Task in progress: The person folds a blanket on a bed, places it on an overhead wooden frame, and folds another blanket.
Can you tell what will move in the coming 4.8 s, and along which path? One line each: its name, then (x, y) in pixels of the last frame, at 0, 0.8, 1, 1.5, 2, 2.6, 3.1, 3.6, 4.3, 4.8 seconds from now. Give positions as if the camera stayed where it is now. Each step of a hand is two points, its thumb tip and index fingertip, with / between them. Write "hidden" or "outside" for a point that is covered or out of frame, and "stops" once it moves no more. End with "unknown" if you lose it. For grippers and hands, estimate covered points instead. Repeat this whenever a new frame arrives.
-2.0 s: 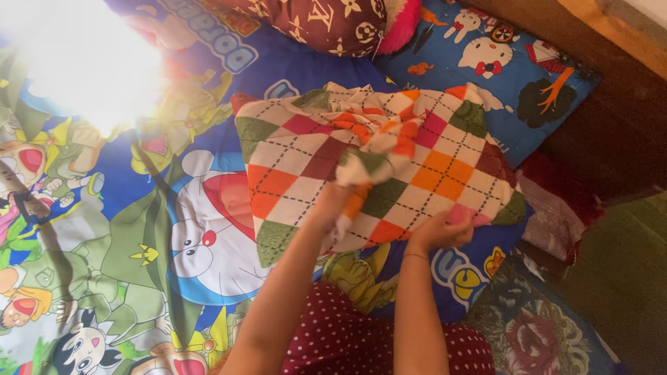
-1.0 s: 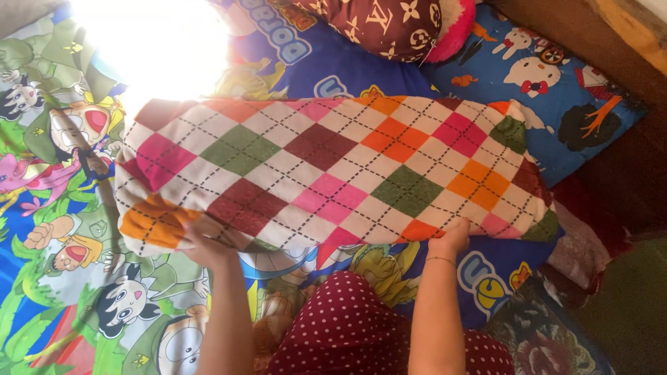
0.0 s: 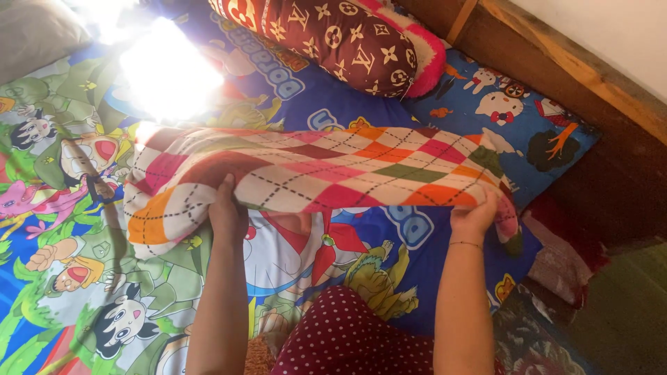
multicolored argyle blanket: (328, 175) (344, 154) (335, 154) (330, 162) (333, 154) (335, 159) (341, 159) (346, 174) (345, 180) (325, 176)
left hand: (227, 180)/(237, 173) (218, 93)/(216, 74) (273, 105)/(254, 89) (332, 159)/(320, 140) (343, 171)/(332, 155) (357, 200)/(326, 195) (349, 196)/(358, 200) (361, 202)/(369, 213) (258, 182)/(260, 186) (165, 120)/(168, 120)
right hand: (488, 188)/(481, 177) (480, 117)/(491, 120) (430, 130)/(453, 125) (363, 164)/(375, 146) (390, 169)/(399, 158) (433, 187)/(413, 174) (502, 184)/(488, 165) (524, 226)/(545, 245) (372, 200)/(394, 185) (273, 227)/(282, 187)

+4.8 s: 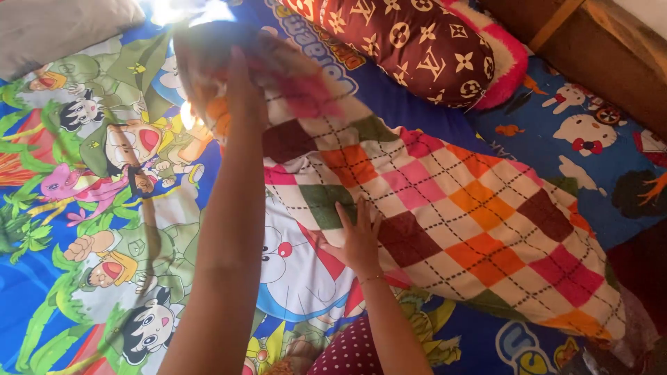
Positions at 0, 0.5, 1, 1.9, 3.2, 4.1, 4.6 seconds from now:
multicolored argyle blanket: (391, 200) (407, 202) (402, 200) (388, 207) (500, 236) (505, 229) (510, 222)
left hand: (225, 101)/(226, 100) (283, 217)/(291, 212) (221, 141)/(212, 125) (189, 189)/(202, 180) (506, 325)/(520, 300) (533, 323)/(559, 290) (512, 280)/(525, 263)
right hand: (319, 245)/(339, 203) (349, 222)/(351, 196) (340, 227)/(349, 204) (328, 256)/(325, 238) (515, 236)/(547, 228) (604, 269)/(650, 262) (663, 268)/(662, 259)

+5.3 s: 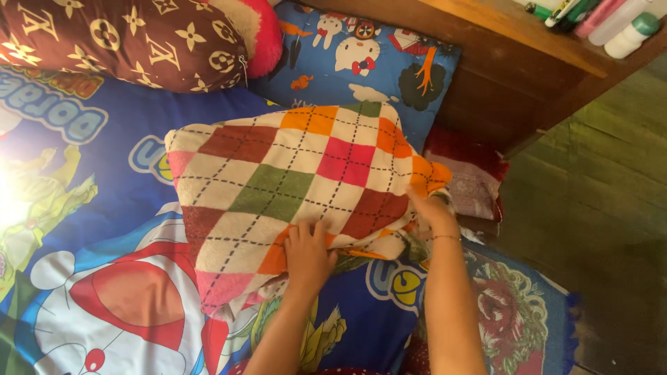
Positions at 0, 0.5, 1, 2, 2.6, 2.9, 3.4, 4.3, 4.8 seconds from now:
multicolored argyle blanket: (300, 193) (302, 195) (311, 193) (318, 194) (312, 199) (313, 205) (310, 202) (317, 208) (319, 217)
left hand: (332, 252)/(326, 224) (336, 244)/(340, 243) (338, 253)/(345, 254) (300, 225)/(284, 198) (275, 239)/(240, 210) (247, 242)/(203, 218) (200, 234)/(171, 233) (196, 233)/(173, 226) (273, 218)/(257, 192)
right hand: (411, 189)/(427, 198) (441, 182)/(441, 168) (456, 189)/(456, 186) (293, 215)/(287, 191) (350, 186)/(362, 165) (318, 181)/(336, 157) (199, 151)/(205, 137) (316, 133)/(321, 125) (375, 124)/(386, 117)

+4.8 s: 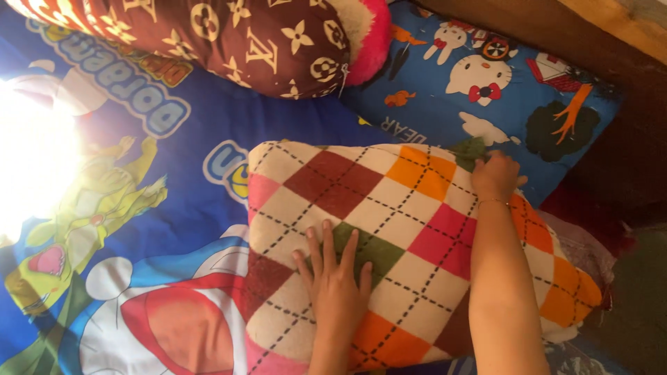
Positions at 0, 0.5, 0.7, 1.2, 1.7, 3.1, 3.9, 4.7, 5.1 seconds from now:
multicolored argyle blanket: (406, 260) (399, 252) (404, 255) (396, 257) (396, 253) (398, 260) (399, 259) (401, 254) (398, 250)
left hand: (367, 266)/(353, 233) (364, 265)/(350, 234) (362, 267)/(347, 234) (360, 264)/(344, 232) (378, 269)/(365, 234) (404, 226)/(397, 196) (313, 210)/(291, 184) (308, 257)/(272, 225) (259, 251)/(272, 237)
right hand: (480, 156)/(494, 148) (432, 151)/(446, 136) (332, 193)/(339, 171) (403, 207)/(420, 184) (408, 240)/(430, 217) (405, 234)/(410, 207) (473, 227)/(498, 211) (350, 233)/(357, 201) (365, 206)/(377, 178)

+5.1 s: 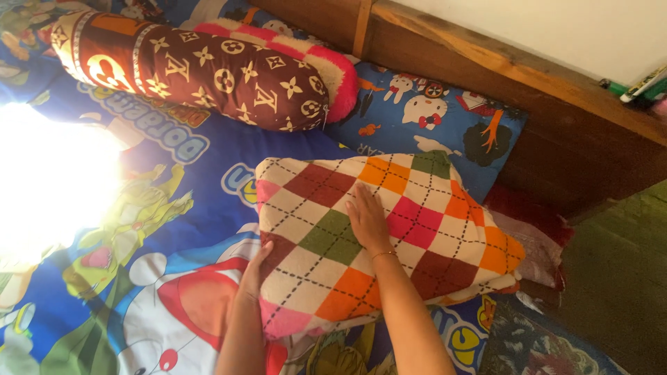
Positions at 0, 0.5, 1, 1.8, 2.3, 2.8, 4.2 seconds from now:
multicolored argyle blanket: (377, 237) (377, 242) (353, 231) (393, 220) (392, 234) (393, 239) (378, 238)
left hand: (269, 246)/(278, 238) (274, 261)/(280, 245) (285, 224)/(288, 205) (438, 200)/(398, 180) (397, 203)/(386, 177) (398, 218)/(390, 193) (363, 192)/(356, 168)
right hand: (349, 204)/(357, 184) (340, 211)/(350, 190) (315, 210)/(317, 196) (434, 185)/(421, 189) (397, 188)/(404, 170) (403, 207)/(420, 188) (387, 195)/(399, 178)

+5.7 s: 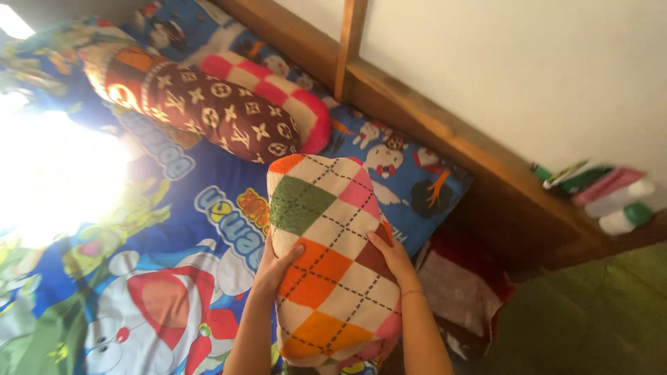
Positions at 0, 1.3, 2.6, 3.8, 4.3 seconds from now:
multicolored argyle blanket: (333, 258) outside hidden hidden hidden
left hand: (300, 248)/(280, 221) outside unknown
right hand: (373, 234)/(376, 227) outside unknown

